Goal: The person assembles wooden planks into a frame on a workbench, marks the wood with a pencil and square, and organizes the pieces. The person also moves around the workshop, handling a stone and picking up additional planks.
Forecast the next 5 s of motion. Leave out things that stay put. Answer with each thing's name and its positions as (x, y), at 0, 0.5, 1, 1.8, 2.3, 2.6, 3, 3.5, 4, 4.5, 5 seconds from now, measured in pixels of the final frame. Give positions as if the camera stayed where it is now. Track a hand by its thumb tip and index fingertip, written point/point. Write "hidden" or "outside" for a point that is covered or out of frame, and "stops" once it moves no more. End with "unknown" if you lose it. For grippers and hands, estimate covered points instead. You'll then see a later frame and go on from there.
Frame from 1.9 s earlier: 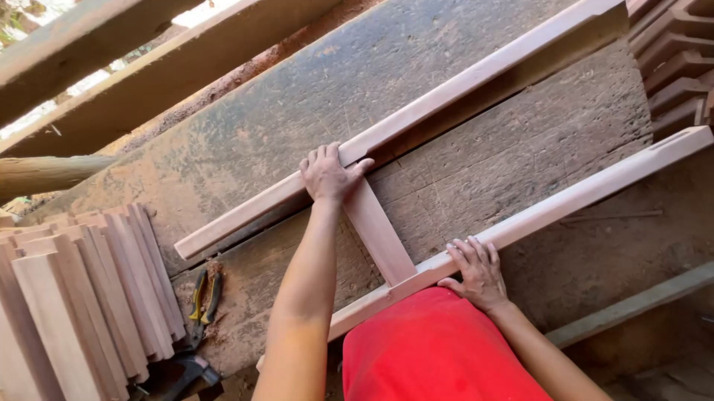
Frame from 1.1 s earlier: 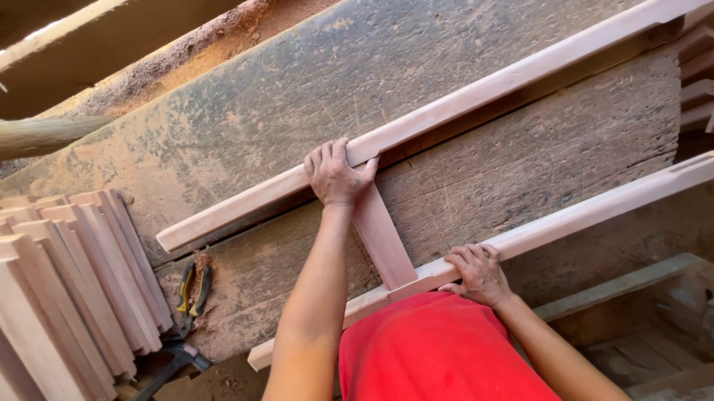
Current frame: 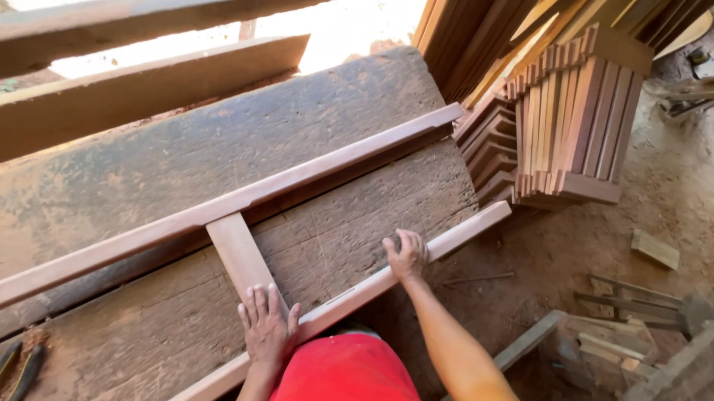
long mortised wooden rail: (292, 177) (292, 177) (292, 177) (292, 177) (292, 177) (284, 208) (269, 218) (259, 202) (263, 190) (297, 188) (319, 233)
long mortised wooden rail: (357, 295) (350, 316) (362, 315) (359, 323) (358, 326) (347, 332) (294, 312) (216, 212) (216, 150) (210, 140) (235, 166)
short flat wooden crosspiece: (248, 267) (247, 285) (261, 284) (262, 292) (262, 292) (243, 300) (205, 294) (156, 240) (153, 199) (192, 192) (222, 238)
left hand: (298, 308)/(269, 288) (289, 314)/(250, 303) (296, 311)/(261, 298) (231, 384)/(228, 380) (231, 388)/(226, 384) outside outside (84, 268)/(73, 228) (88, 234)/(75, 235) (195, 203)/(190, 200) (237, 272)/(229, 269)
right hand: (387, 241)/(398, 231) (387, 260)/(396, 250) (394, 262)/(403, 253) (370, 337)/(366, 297) (376, 320)/(366, 294) (381, 305)/(374, 297) (297, 321)/(285, 298) (214, 230)/(165, 197) (181, 177)/(132, 137) (195, 168)/(125, 129) (233, 196)/(151, 171)

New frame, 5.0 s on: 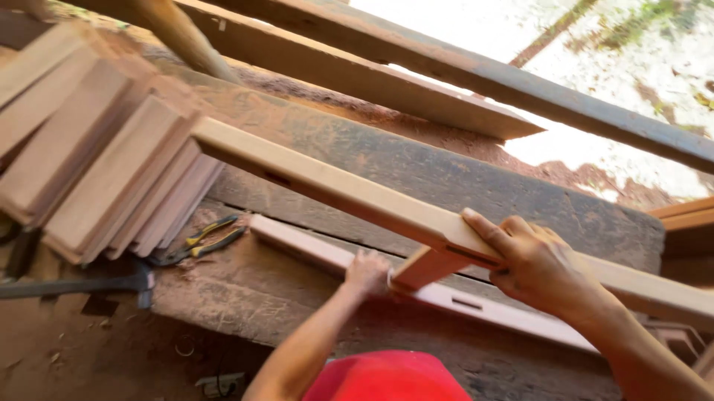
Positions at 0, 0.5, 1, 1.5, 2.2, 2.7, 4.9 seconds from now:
long mortised wooden rail: (460, 302) (420, 367) (406, 364) (435, 379) (426, 362) (434, 375) (442, 362)
long mortised wooden rail: (530, 258) (486, 254) (478, 244) (484, 249) stops
short flat wooden crosspiece: (427, 267) (406, 301) stops
left hand: (387, 280)/(383, 272) (373, 376)/(357, 354) (386, 369)/(364, 343) (384, 367)/(363, 338) (372, 318)/(357, 317) (375, 310)/(358, 313) unknown
right hand: (498, 271)/(470, 214) (456, 260)/(422, 224) (445, 246)/(425, 217) (459, 317)/(472, 295) (520, 378)/(531, 375) (518, 373)/(517, 376) (475, 358)/(475, 358)

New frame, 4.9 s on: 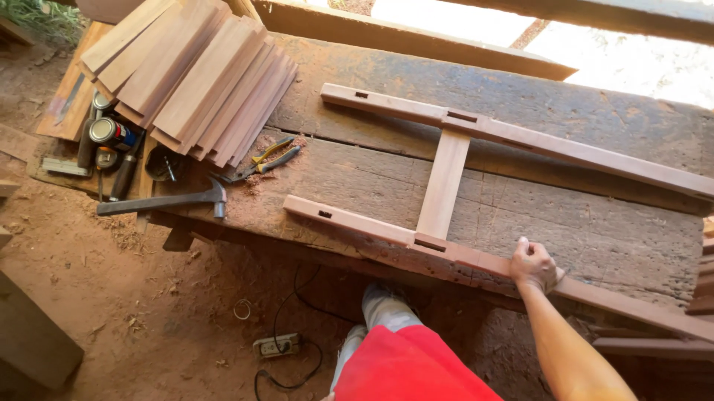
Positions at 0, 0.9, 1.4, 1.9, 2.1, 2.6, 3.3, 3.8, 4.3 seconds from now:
long mortised wooden rail: (491, 264) (483, 267) (504, 250) (447, 233) (449, 228) (503, 234) (485, 269) stops
long mortised wooden rail: (519, 137) (519, 137) (519, 137) (529, 148) (527, 147) (517, 136) stops
right hand: (523, 239)/(524, 245) (522, 248)/(522, 253) (528, 146)/(534, 140) (494, 109)/(495, 112) (495, 105)/(495, 109) (511, 82)/(510, 84) (458, 236)/(458, 223) (457, 191)/(452, 183) (445, 182)/(442, 191)

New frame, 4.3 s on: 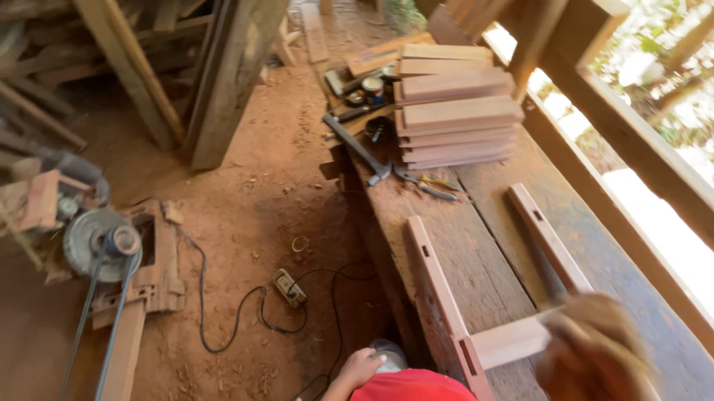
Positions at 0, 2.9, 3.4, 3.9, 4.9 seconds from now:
long mortised wooden rail: (482, 390) (482, 390) (482, 390) outside outside
black and silver marking pen: hidden (418, 243) outside outside (473, 388)
right hand: (567, 309)/(559, 310) (383, 253)/(404, 236) outside (479, 396)/(485, 387) (470, 384)/(475, 378)

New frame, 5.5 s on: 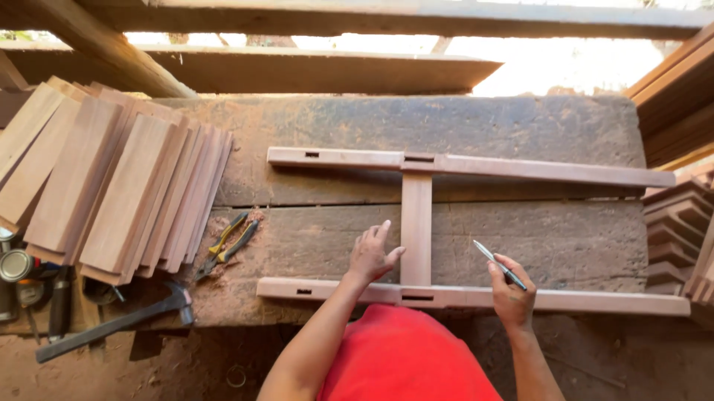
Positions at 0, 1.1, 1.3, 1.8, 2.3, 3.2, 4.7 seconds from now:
black and silver marking pen: (500, 265) (454, 149) (445, 139) (422, 139) (422, 138) (419, 225) (435, 225)
left hand: (400, 252)/(387, 222) (414, 171)/(404, 149) (413, 174)/(403, 151) (413, 171)/(403, 147) (412, 171)/(403, 146) (412, 162)/(400, 142) (394, 207)/(376, 196)
right hand: (494, 267)/(496, 258) (446, 155)/(445, 143) (436, 139)/(433, 143) (415, 138)/(418, 139) (414, 137)/(416, 139) (412, 230)/(416, 226) (426, 229)/(428, 227)

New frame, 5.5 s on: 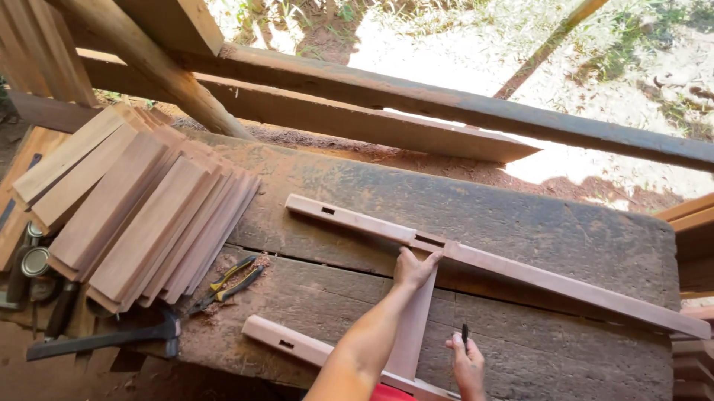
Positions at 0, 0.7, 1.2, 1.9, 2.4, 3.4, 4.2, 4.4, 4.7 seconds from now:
long mortised wooden rail: (441, 394) (441, 394) (441, 394) (441, 394) (441, 394) outside outside outside (495, 340)
long mortised wooden rail: (491, 263) (493, 268) (491, 258) (497, 243) (497, 242) (486, 267) stops
short flat wooden crosspiece: (413, 317) (419, 323) (418, 323) (427, 316) (430, 311) (434, 312) (422, 271) (343, 305) outside
black and silver marking pen: (464, 336) (485, 264) (486, 257) (495, 245) (493, 240) outside outside outside (491, 325)
left hand: (440, 254)/(410, 257) (445, 264)/(414, 268) (438, 260)/(411, 263) (451, 253)/(425, 270) (451, 247)/(426, 266) (418, 321)/(418, 337) (405, 277)/(405, 279) (334, 311)/(338, 301) outside/(260, 399)
right hand: (459, 339)/(452, 339) (497, 277)/(490, 258) (495, 265)/(492, 249) (504, 248)/(501, 232) (502, 248)/(498, 232) outside/(452, 388) outside outside/(452, 391) (478, 327)/(473, 300)

